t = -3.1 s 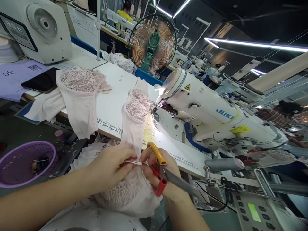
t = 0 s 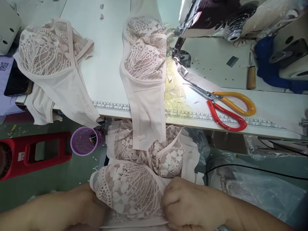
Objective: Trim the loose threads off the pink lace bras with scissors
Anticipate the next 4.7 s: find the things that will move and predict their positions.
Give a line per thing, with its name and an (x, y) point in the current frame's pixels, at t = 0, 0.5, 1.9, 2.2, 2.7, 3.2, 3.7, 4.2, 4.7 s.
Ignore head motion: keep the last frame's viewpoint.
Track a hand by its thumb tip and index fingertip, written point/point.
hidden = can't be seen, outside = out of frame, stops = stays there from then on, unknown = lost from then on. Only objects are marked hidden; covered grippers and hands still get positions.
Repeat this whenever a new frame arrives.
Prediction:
pink lace bra: (130, 191) (131, 182) (135, 177) (139, 180) (135, 192) (134, 195) hidden (136, 106) (135, 108)
right hand: (168, 224)/(190, 223) (170, 209)/(163, 192) (172, 183)/(179, 190) (173, 185)/(165, 181) (173, 193)/(169, 196) (179, 193)/(175, 199) unknown

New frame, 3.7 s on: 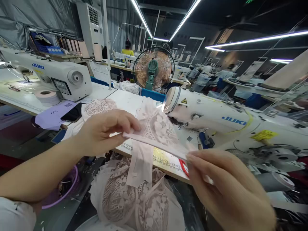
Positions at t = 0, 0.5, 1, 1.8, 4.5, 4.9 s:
pink lace bra: (154, 133) (141, 146) (140, 147) (140, 143) (112, 138) (122, 145)
left hand: (126, 140)/(127, 138) (118, 162)/(116, 163) (121, 161)/(118, 167) (116, 146)/(113, 152) (112, 109)/(112, 114) (118, 127)/(120, 132)
right hand: (185, 163)/(180, 160) (147, 163)/(143, 164) (149, 163)/(144, 160) (181, 175)/(174, 172) (132, 175)/(137, 170) (133, 195)/(133, 185)

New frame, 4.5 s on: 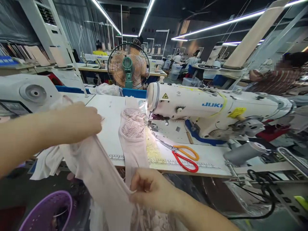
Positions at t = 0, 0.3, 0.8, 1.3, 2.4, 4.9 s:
scissors with red and orange handles: (175, 151) (175, 151) (176, 155) (157, 174) (153, 146) (148, 183)
pink lace bra: (94, 164) (109, 167) (107, 170) (110, 165) hidden (79, 134)
left hand: (87, 127)/(90, 133) (101, 145)/(104, 150) (108, 169)/(108, 174) (121, 183)/(120, 185) unknown
right hand: (128, 203)/(133, 192) (134, 227)/(132, 212) (192, 167)/(183, 162) (168, 159)/(147, 192) (146, 153)/(156, 154) (158, 191)/(158, 187)

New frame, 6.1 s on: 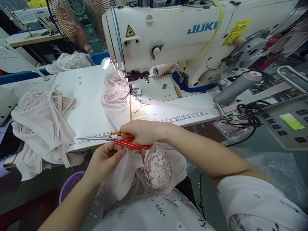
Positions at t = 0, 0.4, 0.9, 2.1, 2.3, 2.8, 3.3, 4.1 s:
scissors with red and orange handles: (116, 139) (115, 140) (141, 162) (140, 156) (153, 169) (204, 161) (195, 143) (156, 167)
pink lace bra: (120, 176) (120, 175) (110, 178) (113, 184) (126, 195) (147, 184) (136, 180) (129, 186)
left hand: (125, 150)/(122, 154) (125, 150)/(126, 147) (108, 146)/(108, 155) (112, 155)/(114, 162) (131, 182)/(131, 174) (132, 176)/(140, 168) (123, 173)/(128, 175) (107, 175)/(116, 167)
right hand: (129, 146)/(131, 140) (127, 147)/(131, 141) (137, 174)/(152, 172) (132, 159)/(144, 166) (141, 185)/(152, 174) (180, 168)/(186, 170) (185, 145)/(187, 145) (148, 172)/(156, 168)

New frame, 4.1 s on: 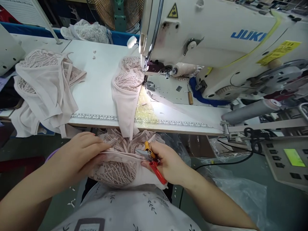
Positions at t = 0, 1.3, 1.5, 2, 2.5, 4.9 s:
scissors with red and orange handles: (153, 160) (143, 133) (141, 131) (136, 157) (150, 171) (182, 156)
pink lace bra: (123, 170) (123, 183) (126, 177) (116, 164) (114, 169) (120, 153)
left hand: (103, 154)/(113, 149) (126, 148)/(126, 145) (121, 144)/(120, 143) (111, 131)/(105, 130) (97, 142)/(91, 143) (96, 121)/(90, 121)
right hand: (144, 163)/(153, 161) (120, 147)/(130, 139) (121, 149)/(133, 139) (142, 160)/(136, 156) (143, 168)/(145, 172) (172, 158)/(175, 162)

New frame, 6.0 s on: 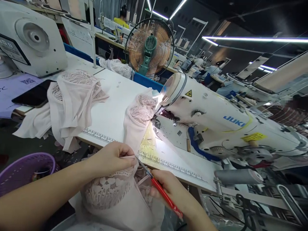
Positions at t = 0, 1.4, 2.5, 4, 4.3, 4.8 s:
scissors with red and orange handles: (155, 183) (148, 176) (133, 194) (136, 200) (144, 202) (144, 213)
pink lace bra: (116, 196) (114, 196) (115, 188) (121, 214) (119, 211) (114, 206)
left hand: (137, 162)/(130, 166) (138, 164)/(128, 166) (127, 154)/(126, 156) (127, 196)/(133, 193) (131, 201)/(129, 204) (122, 188)/(122, 193)
right hand: (146, 189)/(159, 189) (140, 179)/(149, 187) (131, 200)/(131, 189) (131, 209)/(141, 207) (140, 212)/(147, 208) (154, 221)/(158, 217)

